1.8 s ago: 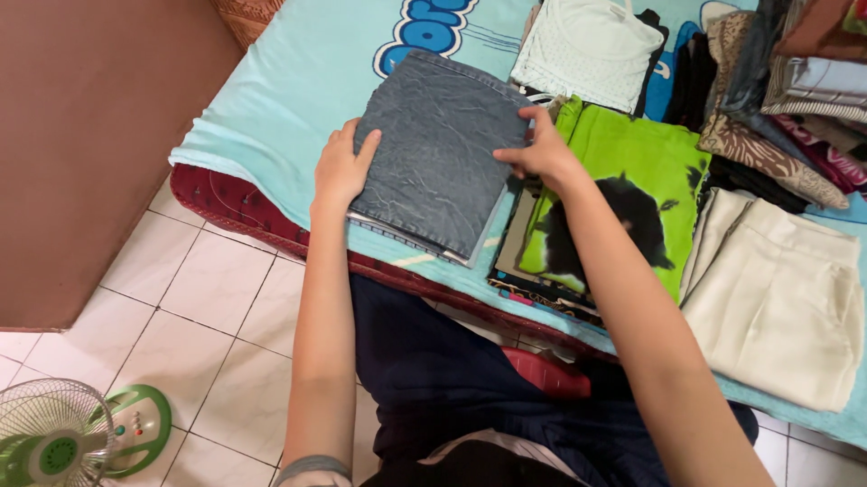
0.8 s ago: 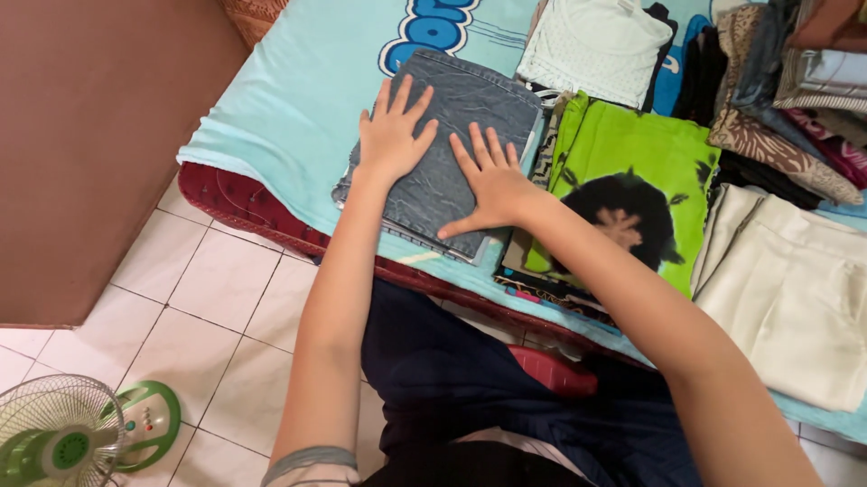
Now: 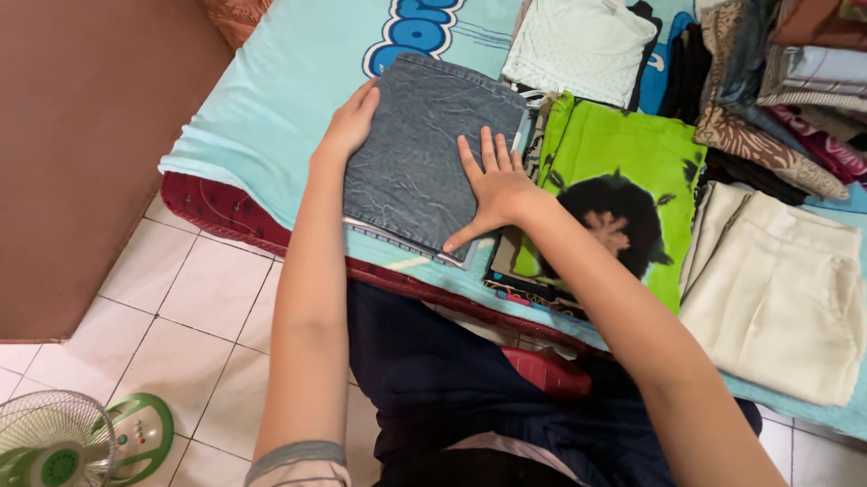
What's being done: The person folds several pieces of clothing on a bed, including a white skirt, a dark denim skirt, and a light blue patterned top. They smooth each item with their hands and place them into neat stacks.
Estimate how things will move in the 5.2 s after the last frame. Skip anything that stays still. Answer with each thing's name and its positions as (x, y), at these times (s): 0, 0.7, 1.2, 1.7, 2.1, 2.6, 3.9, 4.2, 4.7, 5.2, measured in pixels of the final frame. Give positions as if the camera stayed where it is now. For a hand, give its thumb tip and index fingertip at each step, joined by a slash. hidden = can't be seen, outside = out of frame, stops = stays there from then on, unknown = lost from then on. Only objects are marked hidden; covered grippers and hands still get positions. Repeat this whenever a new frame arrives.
left hand: (374, 89)/(377, 79) (429, 111)/(427, 80) (454, 110)/(436, 67) (416, 100)/(410, 68) (430, 152)/(439, 118) (396, 171)/(411, 137) (392, 126)/(401, 97) (387, 119)/(387, 88) (408, 117)/(422, 92) (435, 125)/(434, 92)
right hand: (448, 253)/(459, 138) (430, 151)/(435, 108) (434, 146)/(483, 92) (451, 157)/(486, 110) (430, 204)/(441, 130) (435, 236)/(404, 194) (425, 222)/(439, 126) (448, 239)/(454, 131) (416, 202)/(446, 99) (430, 213)/(460, 119)

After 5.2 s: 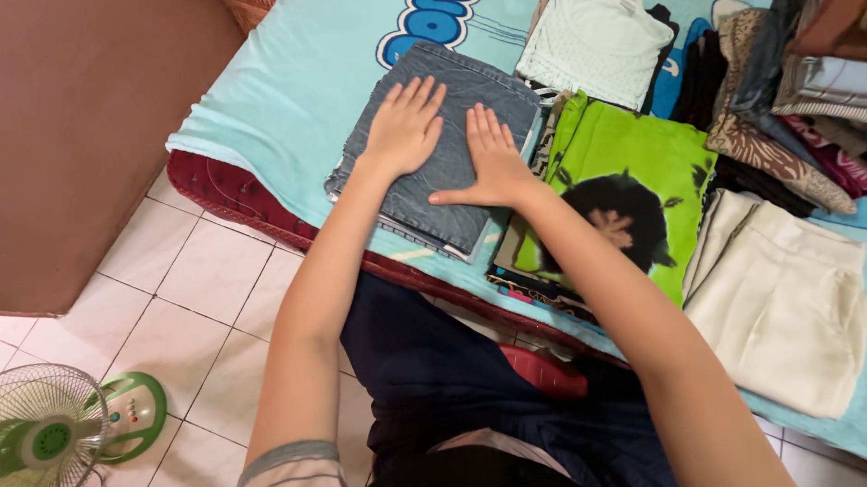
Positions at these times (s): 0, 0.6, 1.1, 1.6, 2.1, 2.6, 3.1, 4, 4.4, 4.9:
pale blue-white patterned top: (593, 49) (593, 49) (593, 49) (593, 49) (593, 49) (593, 49) (593, 49) (593, 49) (596, 32) (601, 27)
left hand: (443, 116)/(443, 83) (458, 99)/(460, 67) (443, 83)/(433, 55) (410, 115)/(397, 77) (412, 146)/(421, 113) (378, 120)/(374, 85) (439, 124)/(441, 91) (503, 90)/(492, 54) (530, 71)/(519, 53) (518, 39)/(523, 51)
right hand: (433, 204)/(468, 112) (465, 120)/(479, 73) (462, 134)/(509, 90) (434, 160)/(467, 92) (416, 233)/(431, 129) (437, 254)/(440, 131) (435, 193)/(460, 109) (513, 116)/(523, 121) (597, 89)/(597, 80) (577, 97)/(589, 76)

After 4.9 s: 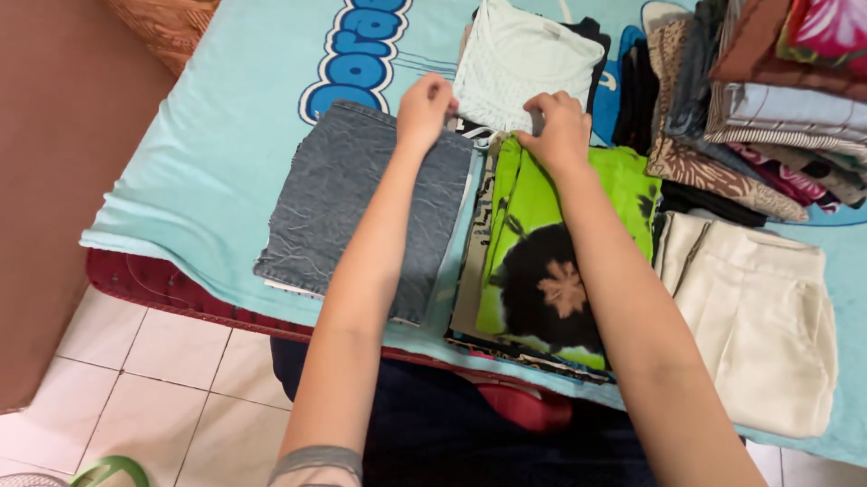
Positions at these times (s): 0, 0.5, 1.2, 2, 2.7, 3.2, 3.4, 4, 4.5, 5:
pale blue-white patterned top: (526, 70) (528, 72) (529, 71) (505, 80) (498, 97) (502, 121) (493, 113) (373, 177) (373, 189) (378, 187)
left hand: (445, 87)/(453, 98) (479, 113)/(479, 121) (479, 115)/(476, 124) (479, 90)/(486, 92) (482, 107)/(477, 85) (399, 100)/(453, 79) (437, 108)/(445, 93) (295, 209)/(283, 191) (290, 240)/(261, 202) (297, 222)/(272, 184)
right hand: (517, 134)/(526, 111) (520, 136)/(528, 109) (529, 135)/(541, 106) (497, 111)/(493, 119) (543, 94)/(527, 97) (537, 149)/(552, 106) (526, 142)/(552, 86) (424, 204)/(441, 170) (446, 219)/(456, 179) (445, 191)/(467, 168)

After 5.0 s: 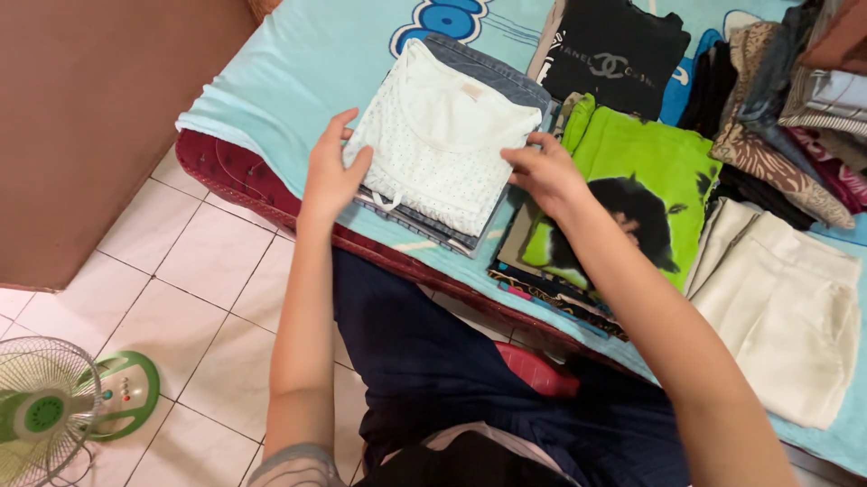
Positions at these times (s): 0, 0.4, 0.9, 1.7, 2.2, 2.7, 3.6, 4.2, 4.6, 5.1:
left hand: (370, 149)/(356, 110) (437, 104)/(446, 67) (455, 110)/(448, 65) (463, 112)/(473, 83) (462, 113)/(471, 81) (469, 108)/(467, 56) (411, 42)/(410, 41) (399, 113)/(405, 86) (420, 139)/(405, 96) (421, 144)/(404, 99)
right hand: (502, 151)/(523, 139) (486, 130)/(512, 88) (469, 122)/(487, 80) (479, 121)/(471, 100) (478, 118)/(494, 68) (483, 121)/(493, 74) (523, 107)/(530, 110) (445, 145)/(451, 95) (436, 172)/(435, 111) (447, 163)/(456, 95)

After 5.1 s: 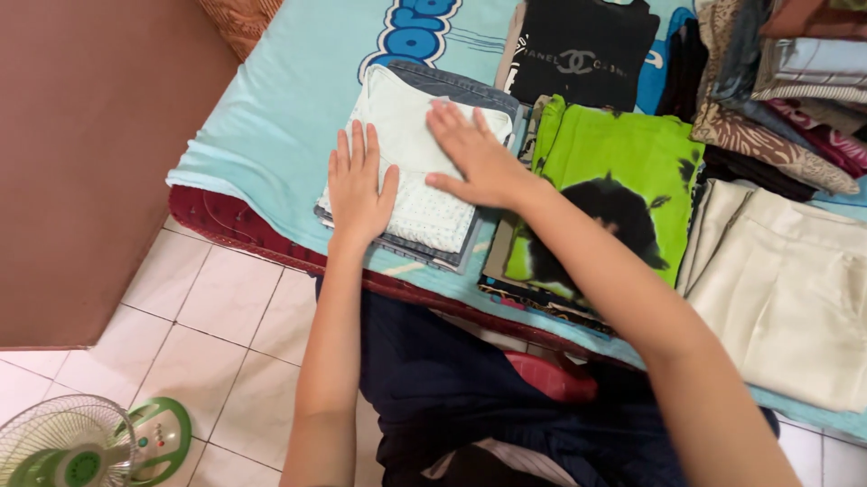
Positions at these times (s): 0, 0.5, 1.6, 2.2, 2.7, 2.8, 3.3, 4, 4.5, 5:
left hand: (395, 169)/(372, 128) (397, 168)/(373, 129) (437, 125)/(420, 91) (426, 97)/(415, 73) (378, 132)/(361, 98) (355, 152)/(342, 116) (341, 179)/(322, 151) (428, 196)/(405, 157) (454, 234)/(430, 192) (419, 170)/(420, 145)
right hand: (421, 187)/(421, 118) (424, 183)/(416, 123) (429, 197)/(434, 114) stops

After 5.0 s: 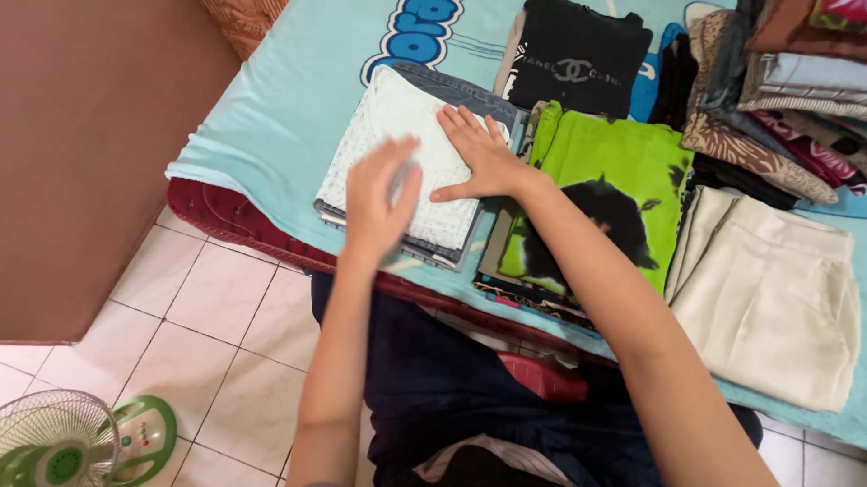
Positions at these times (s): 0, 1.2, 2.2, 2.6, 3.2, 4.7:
left hand: (421, 168)/(423, 144) (427, 126)/(430, 107) (425, 126)/(429, 107) (424, 126)/(429, 107) (418, 145)/(416, 111) (437, 183)/(417, 133)

